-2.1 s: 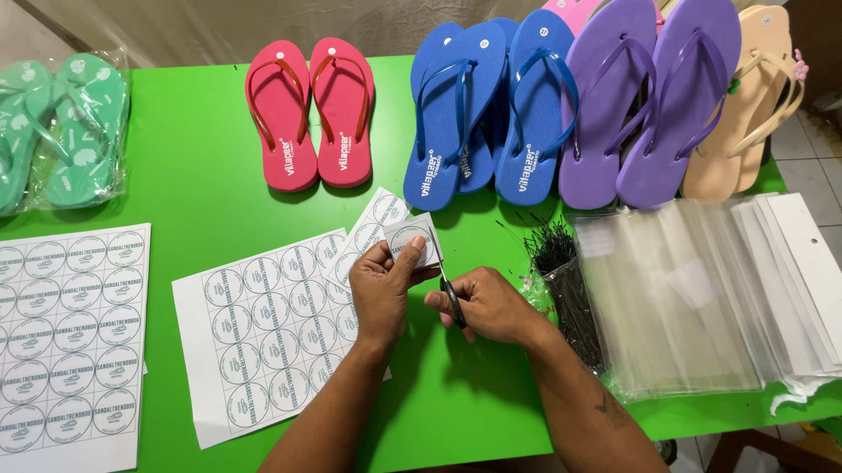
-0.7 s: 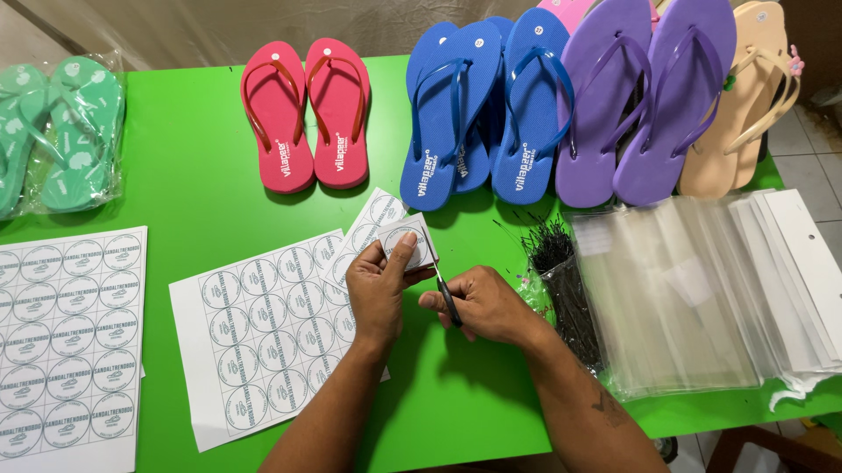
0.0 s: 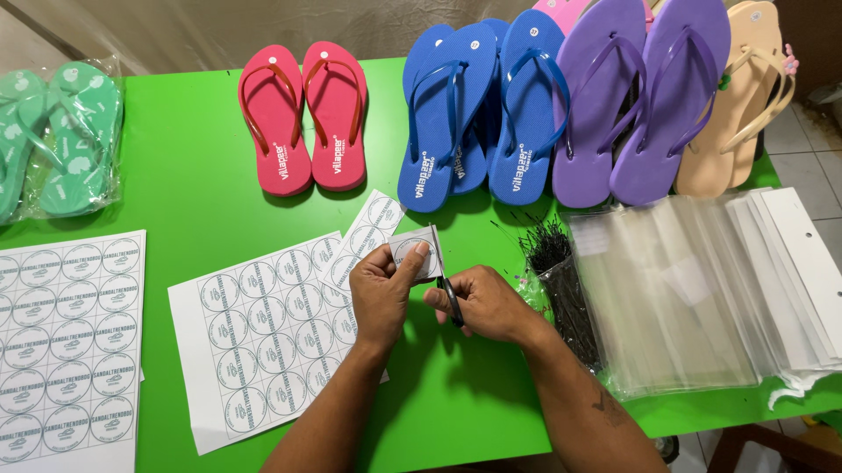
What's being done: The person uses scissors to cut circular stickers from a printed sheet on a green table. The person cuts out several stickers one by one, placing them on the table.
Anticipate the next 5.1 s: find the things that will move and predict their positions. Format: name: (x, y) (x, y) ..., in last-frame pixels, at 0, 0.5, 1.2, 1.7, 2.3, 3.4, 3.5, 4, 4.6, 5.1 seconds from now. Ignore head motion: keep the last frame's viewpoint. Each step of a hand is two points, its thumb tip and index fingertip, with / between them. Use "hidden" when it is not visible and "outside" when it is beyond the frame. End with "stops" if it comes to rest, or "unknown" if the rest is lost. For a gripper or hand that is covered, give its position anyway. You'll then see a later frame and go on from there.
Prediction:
black-handled scissors: (446, 285) (445, 285) (445, 285) (445, 286) (501, 239) (506, 246) (503, 242) (438, 289) (442, 284) (443, 284)
square sticker with round logo: (414, 252) (413, 252) (413, 252) (412, 252) (425, 266) (434, 243) (428, 240) (400, 227) (414, 233) (415, 233)
left hand: (419, 249)/(422, 254) (418, 249)/(422, 252) (416, 248)/(420, 250) (416, 248)/(420, 249) (431, 259)/(428, 255) (434, 256)/(429, 265) (429, 252)/(425, 262) (402, 238)/(405, 245) (414, 244)/(414, 253) (415, 244)/(415, 255)
right hand: (425, 295)/(448, 321) (425, 296)/(450, 321) (423, 296)/(449, 321) (421, 295)/(450, 323) (455, 254)/(462, 245) (456, 256)/(472, 233) (461, 248)/(467, 244) (429, 304)/(435, 324) (430, 296)/(436, 319) (431, 296)/(437, 320)

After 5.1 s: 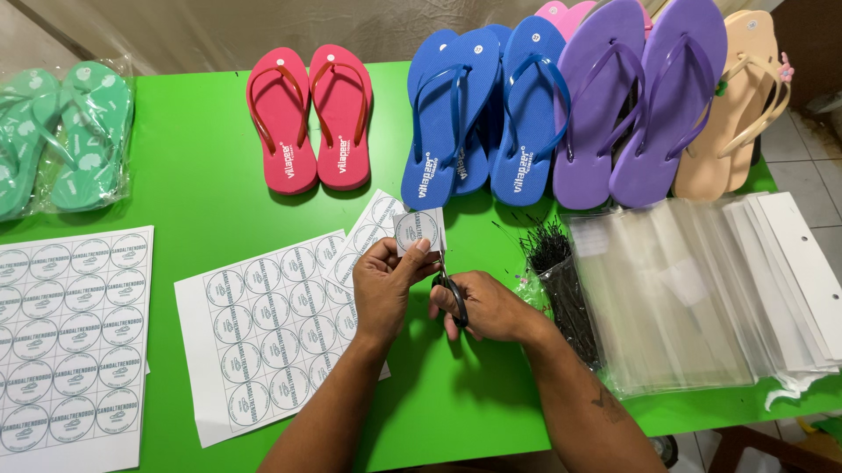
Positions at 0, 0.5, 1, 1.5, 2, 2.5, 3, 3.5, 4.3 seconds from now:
left hand: (419, 242)/(420, 253) (416, 241)/(417, 253) (416, 240)/(415, 252) (413, 240)/(412, 252) (412, 239)/(411, 250) (411, 239)/(410, 251) (403, 233)/(409, 235) (418, 242)/(422, 244) (415, 241)/(421, 244)
right hand: (435, 292)/(440, 317) (430, 290)/(442, 320) (429, 289)/(443, 320) (424, 292)/(444, 320) (424, 292)/(443, 320) (422, 292)/(445, 320) (417, 300)/(442, 324) (423, 294)/(445, 319) (422, 293)/(445, 319)

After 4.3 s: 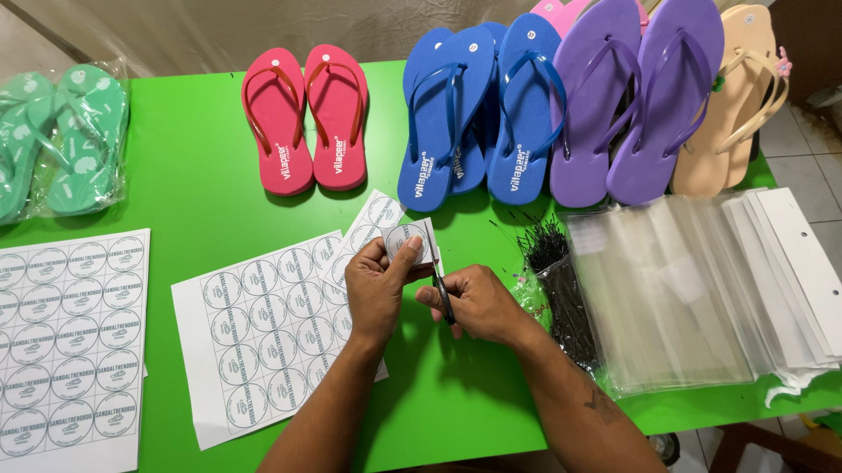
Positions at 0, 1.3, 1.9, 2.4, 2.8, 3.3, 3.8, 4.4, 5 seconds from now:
black-handled scissors: (441, 285) (441, 283) (442, 281) (442, 277) (482, 239) (506, 230) (511, 231) (505, 238) (479, 251)
square sticker with round logo: (409, 243) (414, 251) (417, 252) (417, 255) (387, 246) (408, 262) (381, 296) stops
strip of printed stickers: (364, 231) (364, 231) (364, 231) (364, 231) (364, 231) (364, 231) (378, 225) (372, 236) (348, 220)
left hand: (411, 241)/(417, 244) (414, 243)/(419, 248) (416, 244)/(421, 250) (418, 244)/(422, 251) (382, 229)/(383, 233) (401, 238)/(391, 238) (397, 236)/(374, 231) (383, 256)/(346, 239) (368, 227)/(354, 230)
right hand: (419, 293)/(442, 319) (419, 292)/(442, 316) (420, 289)/(443, 316) (421, 282)/(441, 313) (504, 225)/(440, 271) (524, 229)/(456, 235) (524, 224)/(470, 222) (512, 234)/(461, 226) (487, 252)/(431, 244)

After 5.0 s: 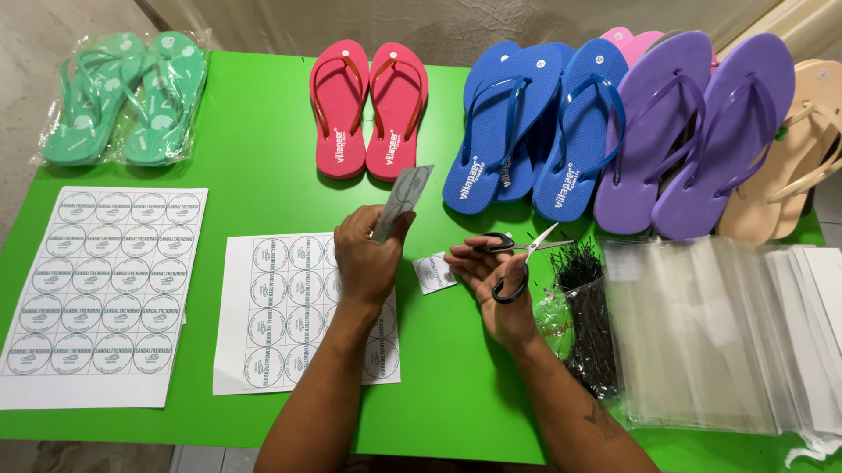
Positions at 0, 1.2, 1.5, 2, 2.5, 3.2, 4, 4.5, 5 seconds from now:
black-handled scissors: (518, 255) (575, 251) (540, 250) (539, 248) (469, 289) (476, 281) stops
strip of printed stickers: (401, 204) (543, 217) (474, 242) (461, 244) (442, 232) (473, 238) (475, 236) (473, 237) (468, 235)
left hand: (414, 216)/(400, 217) (487, 287)/(463, 260) (476, 250)/(475, 253) (468, 243)/(466, 254) (436, 227)/(431, 220) (457, 237)/(459, 233) stops
right hand: (527, 255)/(470, 242) (553, 231)/(580, 236) (510, 243)/(533, 237) (510, 238)/(530, 229) (463, 299)/(455, 319) (466, 290)/(467, 315) stops

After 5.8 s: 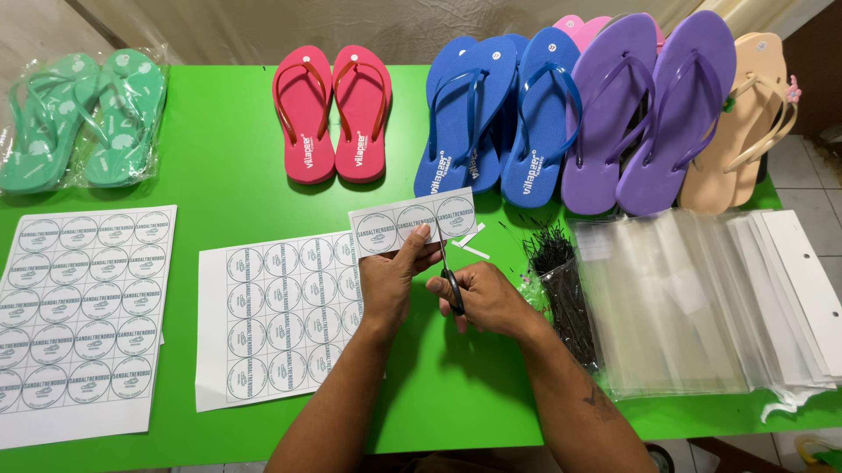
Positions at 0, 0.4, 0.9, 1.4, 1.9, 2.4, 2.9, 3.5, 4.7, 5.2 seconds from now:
black-handled scissors: (447, 272) (447, 272) (446, 273) (452, 271) (453, 270) (451, 270) (449, 270) (454, 268) (447, 297) (520, 238)
strip of printed stickers: (412, 221) (412, 221) (408, 221) (420, 230) (420, 231) (419, 230) (418, 230) (421, 237) (400, 220) (394, 220)
left hand: (422, 229)/(425, 226) (421, 230)/(425, 224) (419, 228)/(423, 224) (430, 235)/(430, 235) (433, 237)/(433, 235) (431, 236)/(429, 236) (430, 234)/(430, 236) (436, 238)/(438, 240) (426, 238)/(424, 230) (422, 232)/(419, 226)
right hand: (432, 284)/(450, 311) (430, 284)/(451, 311) (427, 287)/(450, 312) (436, 281)/(450, 308) (437, 277)/(451, 307) (436, 278)/(453, 308) (432, 280)/(451, 307) (435, 279)/(452, 305) (422, 300)/(451, 324) (471, 243)/(488, 225)

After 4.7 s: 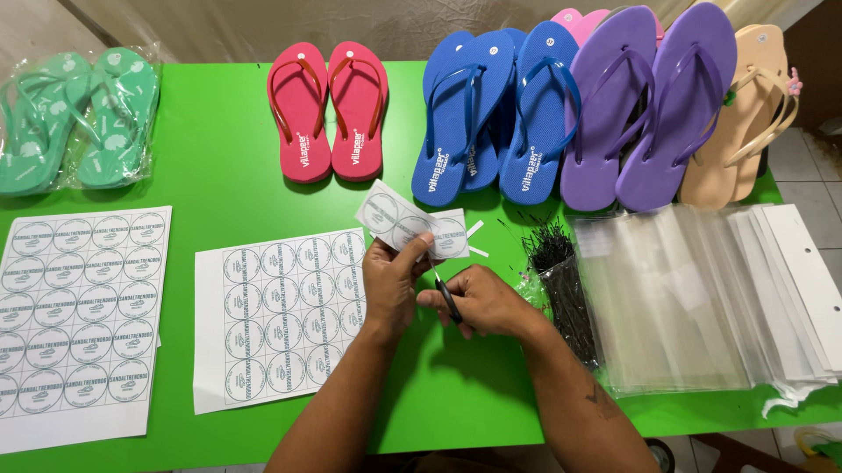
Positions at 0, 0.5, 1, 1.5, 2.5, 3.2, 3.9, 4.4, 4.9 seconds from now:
black-handled scissors: (446, 296) (519, 236) (554, 231) (533, 234) (510, 238) (447, 275) stops
strip of printed stickers: (396, 219) (390, 219) (441, 248) (465, 346) stops
square sticker with round logo: (449, 234) (440, 231) (503, 203) (485, 210) (447, 227) (418, 215) (426, 220) stops
left hand: (424, 236)/(422, 228) (421, 231)/(417, 224) (436, 262)/(447, 263) (466, 287)/(420, 296) (445, 241)/(444, 247) (417, 228)/(420, 229) (424, 231)/(424, 238) stops
right hand: (421, 299)/(450, 322) (470, 241)/(486, 223) (513, 218)/(540, 204) (493, 228)/(517, 210) (464, 243)/(485, 224) (437, 282)/(436, 306) (438, 281)/(442, 309) stops

